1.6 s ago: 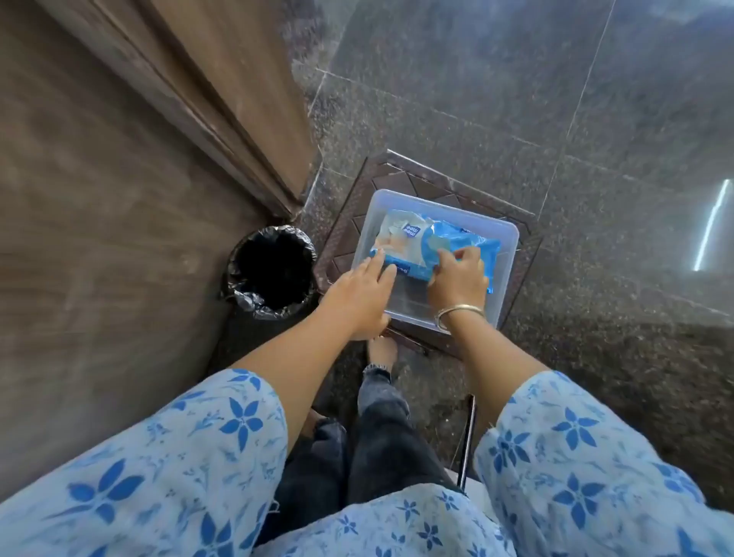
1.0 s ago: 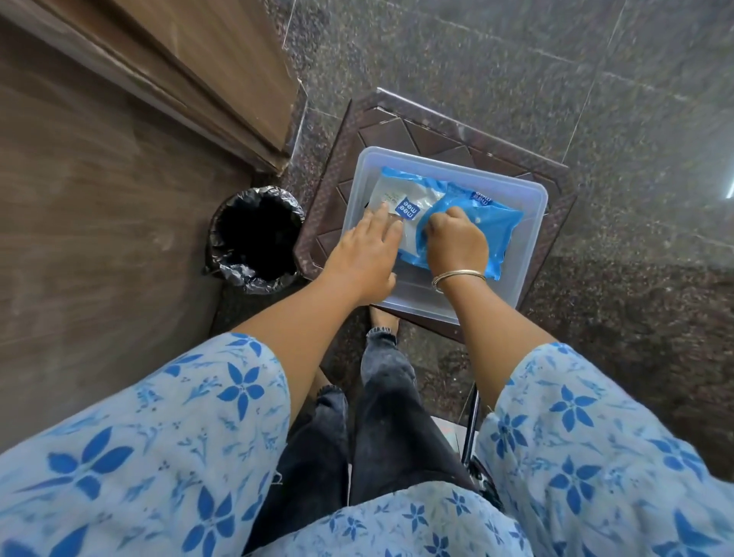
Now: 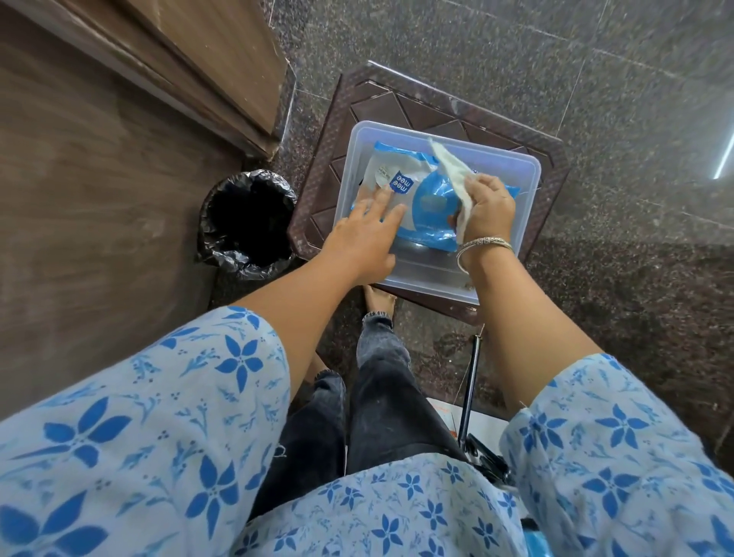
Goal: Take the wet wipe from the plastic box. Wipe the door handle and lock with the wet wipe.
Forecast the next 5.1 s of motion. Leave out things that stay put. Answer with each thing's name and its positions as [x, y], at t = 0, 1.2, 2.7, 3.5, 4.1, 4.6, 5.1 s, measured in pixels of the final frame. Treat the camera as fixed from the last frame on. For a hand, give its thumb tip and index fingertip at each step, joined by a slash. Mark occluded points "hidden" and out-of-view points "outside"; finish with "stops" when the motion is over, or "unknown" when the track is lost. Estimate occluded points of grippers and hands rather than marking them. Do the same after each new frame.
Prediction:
white wet wipe: [455, 181] outside hidden hidden hidden hidden hidden
left hand: [392, 254]/[398, 202] outside unknown
right hand: [463, 187]/[466, 185] outside unknown

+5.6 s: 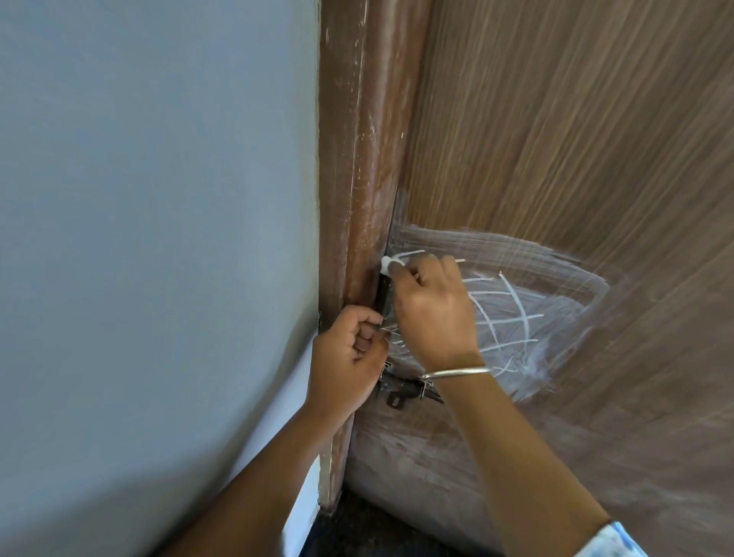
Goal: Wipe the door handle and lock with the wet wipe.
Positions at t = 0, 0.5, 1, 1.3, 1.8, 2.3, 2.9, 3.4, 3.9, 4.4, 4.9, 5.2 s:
white wet wipe: [389, 265] [399, 272] [393, 268] [416, 280] [422, 297] [420, 304] [423, 292] [388, 268] [422, 294] [417, 301] [424, 314] [417, 325]
left hand: [384, 336]/[385, 322] [380, 331]/[385, 322] [381, 334]/[387, 328] [381, 333]/[388, 326] [381, 337]/[392, 328] [379, 337]/[391, 331] [378, 337]/[387, 331] [372, 338]/[384, 329] [376, 340]/[388, 334] [374, 341]/[383, 336] [375, 344]/[382, 340] [375, 345]/[380, 343]
right hand: [424, 280]/[406, 276] [434, 300]/[419, 283] [421, 296]/[409, 289] [430, 294]/[430, 293] [431, 312]/[427, 294] [427, 324]/[426, 305] [434, 311]/[430, 292] [419, 289]/[403, 268] [429, 312]/[427, 305] [432, 317]/[417, 299] [440, 316]/[422, 297] [431, 325]/[410, 318]

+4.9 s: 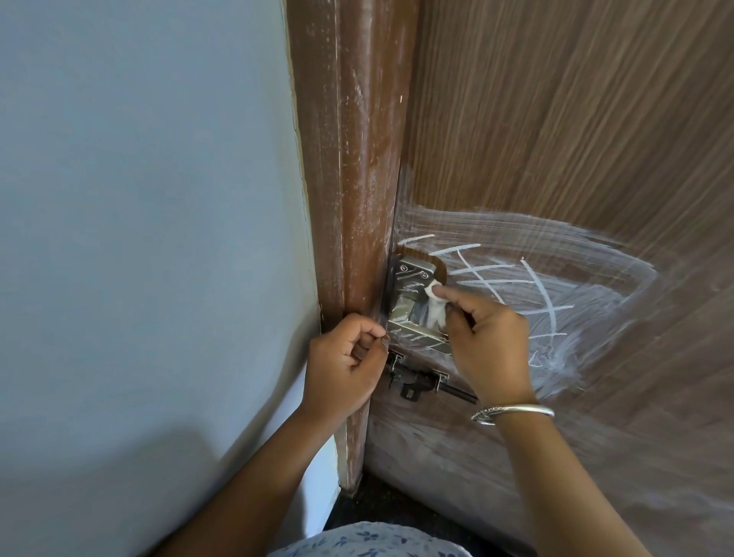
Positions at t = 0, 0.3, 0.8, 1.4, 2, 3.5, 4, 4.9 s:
white wet wipe: [436, 304] [428, 316] [422, 328] [429, 313] [426, 311] [424, 322] stops
left hand: [382, 337]/[388, 334] [381, 339]/[387, 337] [383, 342]/[392, 336] [380, 344]/[385, 341] [379, 345]/[387, 340] [371, 346]/[379, 345] stops
right hand: [454, 307]/[434, 285] [444, 316]/[421, 308] [461, 334]/[423, 316] [406, 347]/[424, 299] [416, 337]/[425, 299] [417, 349]/[419, 370] [417, 348]/[426, 331] [428, 343]/[435, 321]

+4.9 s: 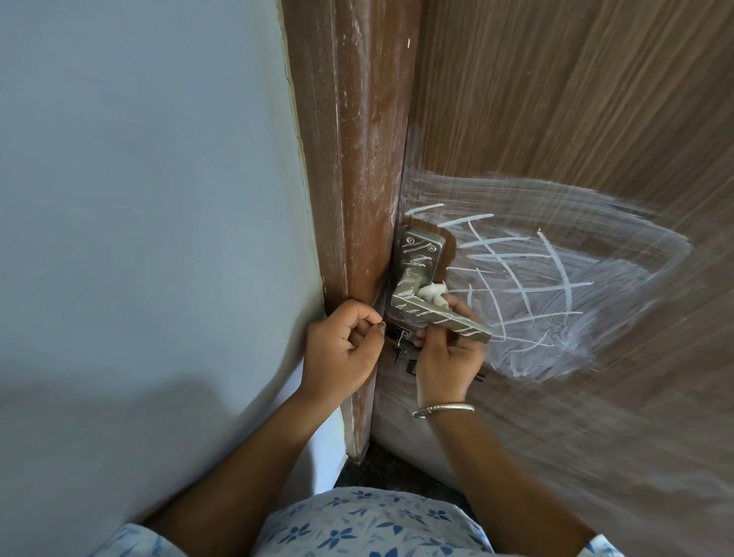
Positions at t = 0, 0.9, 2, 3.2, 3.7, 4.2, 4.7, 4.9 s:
white wet wipe: [432, 294] [426, 320] [402, 316] [387, 271] [405, 218] [397, 259] [405, 228] [404, 225]
left hand: [376, 324]/[381, 321] [380, 326]/[385, 325] [364, 363]/[373, 349] [393, 329]/[389, 260] [420, 291]/[412, 209] [417, 305]/[409, 239] [432, 268]/[409, 207] [434, 276]/[411, 210]
right hand: [434, 320]/[442, 297] [420, 323]/[416, 338] [396, 318]/[402, 315] [384, 337]/[365, 333] [379, 338]/[386, 354] [384, 343]/[384, 342] [390, 329]/[390, 319] [390, 334]/[390, 323]

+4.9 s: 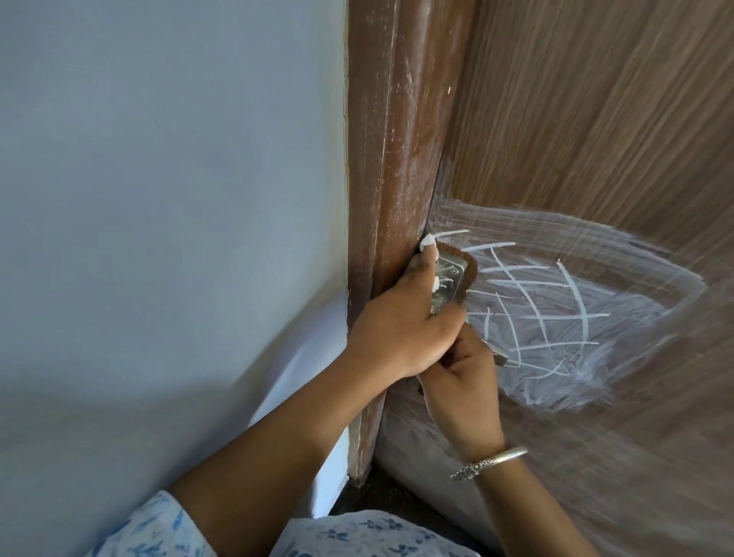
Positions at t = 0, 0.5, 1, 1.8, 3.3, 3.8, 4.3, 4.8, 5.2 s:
white wet wipe: [430, 247] [422, 276] [412, 286] hidden [480, 355] [471, 324] [457, 331] [447, 308] [460, 319]
left hand: [456, 297]/[437, 234] [434, 298]/[427, 257] [394, 295]/[423, 281] [370, 321]/[431, 326] [466, 341]/[466, 322] [456, 310]/[438, 294] [432, 327]/[451, 326] [446, 324]/[440, 294] [450, 305]/[452, 293]
right hand: [410, 349]/[413, 337] [405, 358]/[398, 338] [402, 357]/[397, 339] [435, 376]/[435, 360] [458, 346]/[451, 337] [484, 321]/[471, 294] [461, 321]/[466, 305] [452, 308]/[444, 298] [461, 325]/[458, 317]

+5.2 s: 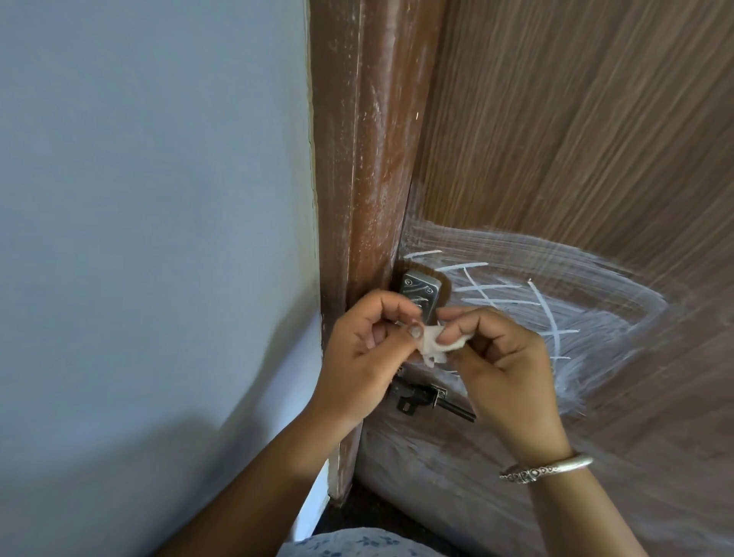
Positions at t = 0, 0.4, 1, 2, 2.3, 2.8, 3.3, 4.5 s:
white wet wipe: [437, 343] [430, 317] [399, 288] [427, 290] [393, 282] [392, 291] [397, 309] [436, 312]
left hand: [426, 330]/[428, 317] [419, 327]/[415, 313] [414, 354]/[386, 301] [408, 359]/[388, 307] [407, 359]/[393, 310] [405, 359]/[395, 306] [408, 356]/[394, 304] [407, 362]/[393, 308]
right hand: [438, 347]/[435, 343] [423, 330]/[437, 303] [417, 300]/[419, 298] [452, 313]/[444, 316] [415, 311]/[410, 312] [414, 312]/[408, 320] [427, 350]/[421, 347] [450, 322]/[438, 309]

